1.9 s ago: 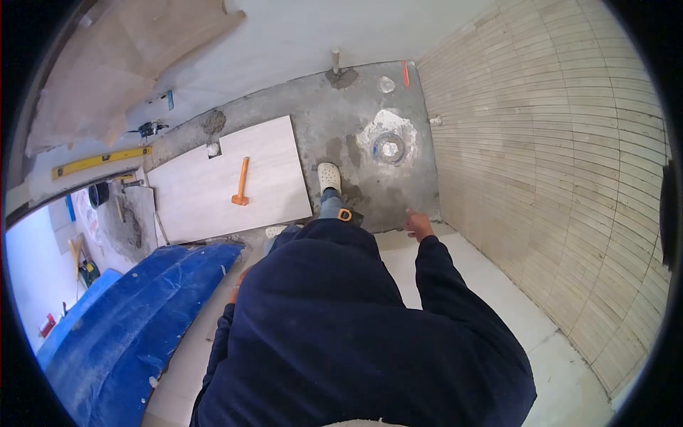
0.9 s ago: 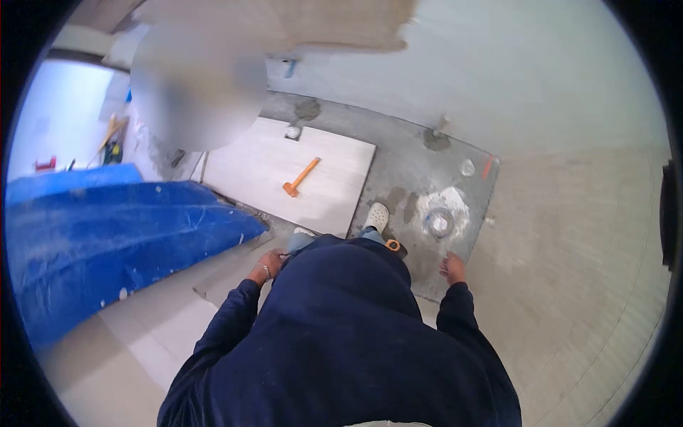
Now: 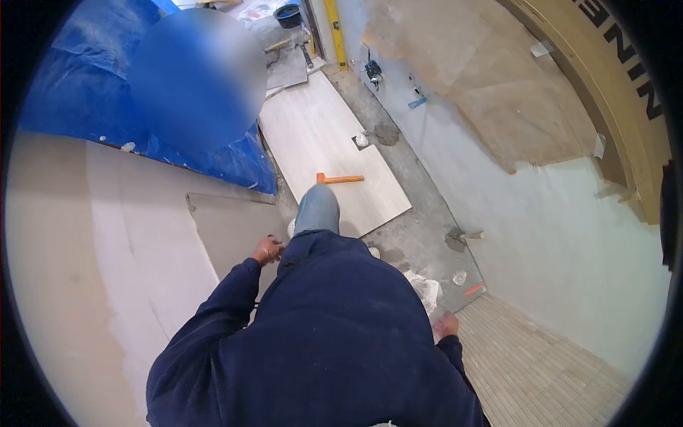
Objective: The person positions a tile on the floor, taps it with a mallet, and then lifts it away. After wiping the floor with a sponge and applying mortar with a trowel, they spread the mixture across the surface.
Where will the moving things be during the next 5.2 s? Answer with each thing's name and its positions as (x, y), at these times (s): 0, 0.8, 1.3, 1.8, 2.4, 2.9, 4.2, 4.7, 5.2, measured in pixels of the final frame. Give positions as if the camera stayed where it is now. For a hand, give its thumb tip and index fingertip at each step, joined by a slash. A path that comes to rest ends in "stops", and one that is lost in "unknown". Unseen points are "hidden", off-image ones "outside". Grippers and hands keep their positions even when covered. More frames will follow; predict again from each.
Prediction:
left hand: (284, 248)/(283, 249) (294, 134)/(294, 138) (278, 88)/(280, 95) (263, 83)/(269, 87) (202, 24)/(201, 29) (193, 30)/(193, 36) (232, 9)/(234, 10) stops
right hand: (447, 310)/(441, 313) (417, 147)/(416, 154) (334, 26)/(337, 33) (280, 12)/(285, 12) (242, 7)/(248, 9) (256, 4)/(254, 4) (284, 17)/(286, 18) (293, 11)/(289, 16) (290, 12)/(292, 16)

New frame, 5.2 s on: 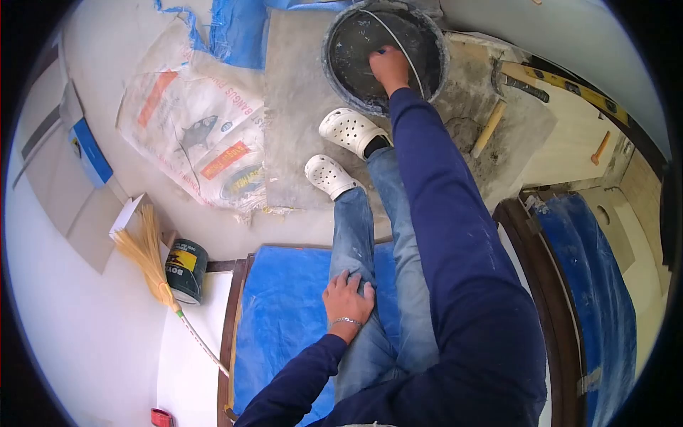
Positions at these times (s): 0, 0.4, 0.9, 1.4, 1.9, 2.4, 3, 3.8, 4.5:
blue sponge: (391, 66) (401, 69) (459, 123) (475, 153) (481, 139) (487, 121) (535, 355) (603, 307) (632, 276)
black bucket with wire handle: (384, 58) (384, 58) (416, 77) (449, 89) (436, 87) (436, 87) (436, 87) (436, 87) hidden
left hand: (368, 286)/(358, 276) (372, 284)/(360, 274) (373, 282)/(359, 270) (370, 279)/(356, 267) (364, 276)/(352, 266) (357, 287)/(346, 271) (254, 336)/(258, 322) (586, 302)/(591, 285) unknown
right hand: (369, 48)/(381, 47) (378, 63)/(409, 39) (454, 105)/(451, 106) (471, 131)/(464, 131) (412, 86)/(420, 72) (487, 114)/(491, 97) (543, 363)/(549, 349) (607, 308)/(608, 301) (635, 274)/(633, 271)

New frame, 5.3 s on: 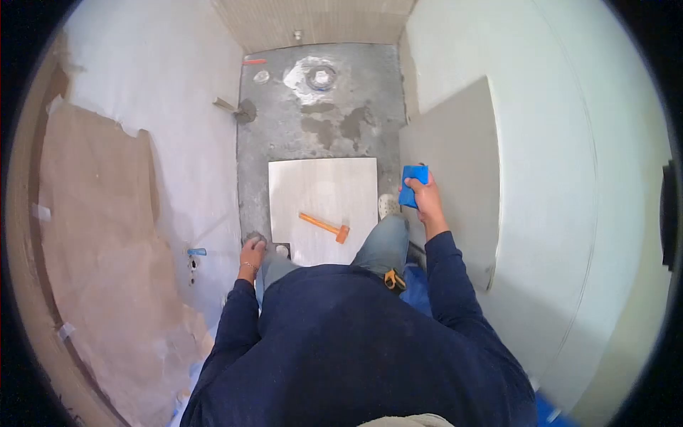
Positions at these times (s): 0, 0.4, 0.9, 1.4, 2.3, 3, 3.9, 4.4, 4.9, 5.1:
blue sponge: (413, 185) (387, 97) (316, 82) (289, 63) (350, 23) (374, 40) (304, 96) (280, 121) (328, 83) (331, 91)
left hand: (264, 243)/(264, 241) (246, 169)/(242, 174) (298, 135)/(297, 136) (286, 125)/(288, 130) (292, 121)/(291, 124) (297, 130)/(297, 134) (291, 134)/(291, 138) (288, 134)/(288, 138) stops
right hand: (408, 182)/(411, 172) (382, 93)/(383, 89) (313, 80)/(316, 78) (287, 61)/(288, 60) (346, 20)/(348, 18) (370, 41)/(372, 39) (302, 96)/(303, 96) (281, 120)/(280, 121) (324, 83)/(327, 83) (323, 90)/(333, 92)

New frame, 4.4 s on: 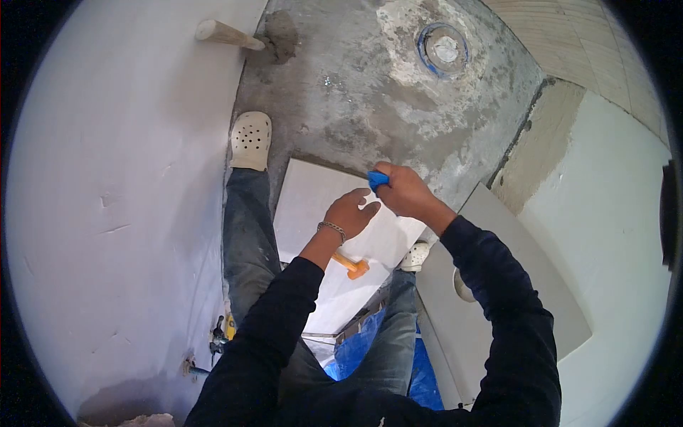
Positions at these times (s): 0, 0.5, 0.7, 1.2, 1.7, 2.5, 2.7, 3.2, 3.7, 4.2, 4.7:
blue sponge: (378, 180) (493, 137) (489, 162) (509, 35) (550, 107) (587, 176) (528, 196) (484, 233) (381, 188) (341, 152) (341, 166)
left hand: (377, 206)/(365, 192) (376, 202)/(365, 190) (376, 200)/(365, 188) (377, 202)/(366, 190) (380, 201)/(368, 188) (386, 201)/(374, 189) (385, 200)/(373, 187) (379, 199)/(366, 186) (374, 192)/(363, 179) (330, 156)/(310, 148) (332, 178)/(320, 162)
right hand: (384, 185)/(379, 177) (489, 133)/(487, 129) (480, 148)/(486, 155) (498, 15)/(499, 31) (543, 91)/(546, 104) (582, 161)/(585, 172) (523, 183)/(525, 193) (479, 222)/(482, 229) (371, 188)/(375, 188) (329, 138)/(330, 149) (244, 24)/(237, 39)

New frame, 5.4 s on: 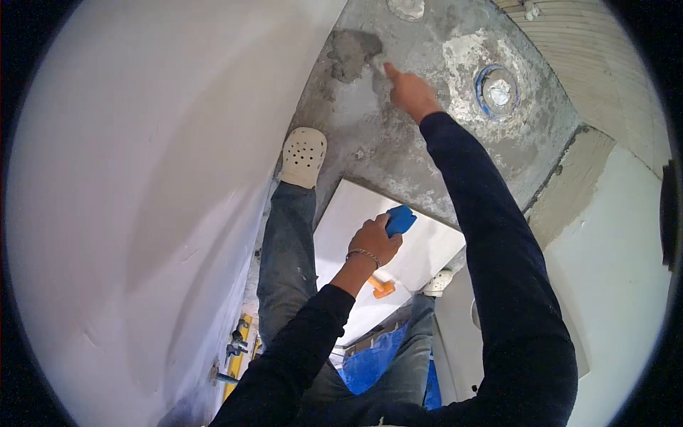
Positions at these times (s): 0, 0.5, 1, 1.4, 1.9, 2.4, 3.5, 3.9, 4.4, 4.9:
blue sponge: (399, 221) (392, 234) (407, 240) (411, 244) (407, 248) hidden (412, 245) (415, 248) (419, 241) (419, 265)
wooden-handled trowel: (381, 66) (352, 102) (439, 156) (433, 159) (415, 126) (444, 162) (385, 131) (455, 168) (459, 171) (481, 299)
left hand: (397, 237)/(383, 218) (394, 247)/(381, 227) (404, 255)/(394, 234) (406, 259)/(396, 237) (402, 261)/(393, 241) unknown
right hand: (399, 87)/(390, 68) (348, 124)/(351, 111) (438, 194)/(442, 162) (434, 181)/(445, 160) (417, 142)/(413, 136) (451, 172)/(441, 170) (401, 151)/(398, 130) (455, 195)/(470, 171) (458, 194)/(469, 185) (478, 330)/(480, 322)

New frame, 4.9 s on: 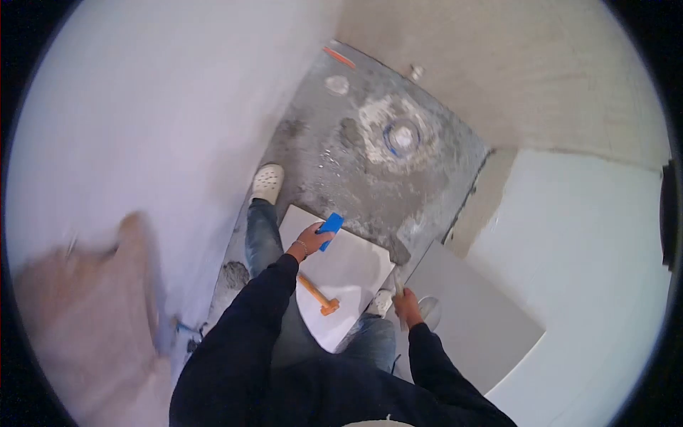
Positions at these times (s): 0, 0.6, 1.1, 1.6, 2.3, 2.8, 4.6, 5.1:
blue sponge: (330, 228) (232, 316) (271, 384) outside hidden hidden hidden hidden
wooden-handled trowel: (398, 278) (383, 277) (364, 276) hidden hidden (430, 269) hidden (296, 310)
left hand: (332, 233)/(325, 225) (231, 323)/(235, 312) (264, 388)/(267, 381) (248, 401)/(240, 400) (224, 398)/(226, 394) unknown
right hand: (395, 296)/(399, 293) (440, 284)/(442, 279) (385, 293)/(391, 286) (417, 262)/(421, 259) unknown

